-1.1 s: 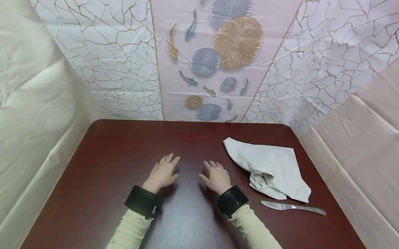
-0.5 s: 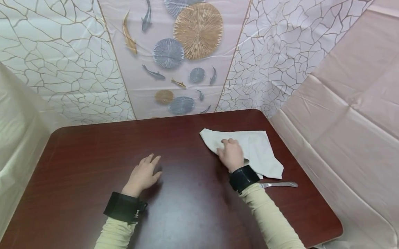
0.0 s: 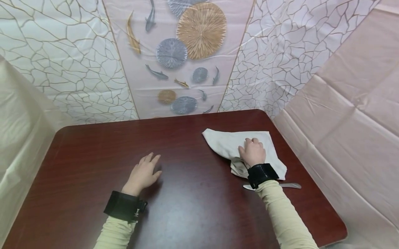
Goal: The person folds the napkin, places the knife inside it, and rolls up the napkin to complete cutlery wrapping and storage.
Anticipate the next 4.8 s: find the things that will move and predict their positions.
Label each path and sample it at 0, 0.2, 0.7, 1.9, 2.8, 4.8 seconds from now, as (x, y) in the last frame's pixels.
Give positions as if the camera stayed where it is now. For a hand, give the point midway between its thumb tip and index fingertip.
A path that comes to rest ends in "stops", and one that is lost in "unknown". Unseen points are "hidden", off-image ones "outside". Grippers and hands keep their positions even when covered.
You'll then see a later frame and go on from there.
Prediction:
white cloth napkin: (244, 149) (247, 148) (235, 148) (194, 159) (187, 165) (191, 195)
right hand: (246, 143) (242, 146) (229, 152) (187, 167) (197, 151) (197, 163)

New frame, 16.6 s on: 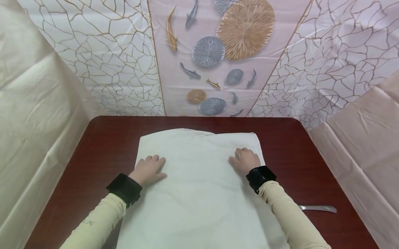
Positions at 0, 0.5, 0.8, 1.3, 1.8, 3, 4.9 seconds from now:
white cloth napkin: (199, 192) (196, 188) (197, 188) (195, 184) (196, 185) (196, 183) (201, 181)
left hand: (170, 165) (157, 136) (153, 137) (148, 130) (159, 145) unknown
right hand: (236, 155) (234, 147) (234, 148) (235, 152) (234, 152) (234, 146) unknown

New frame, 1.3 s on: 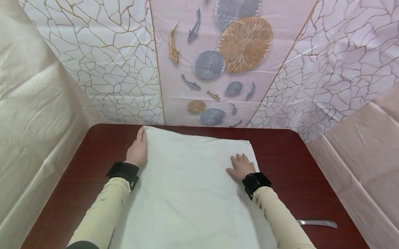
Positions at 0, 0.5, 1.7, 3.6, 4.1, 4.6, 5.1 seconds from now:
white cloth napkin: (193, 194) (194, 195) (195, 192) (200, 191) (200, 189) (200, 189) (204, 188)
left hand: (147, 138) (158, 153) unknown

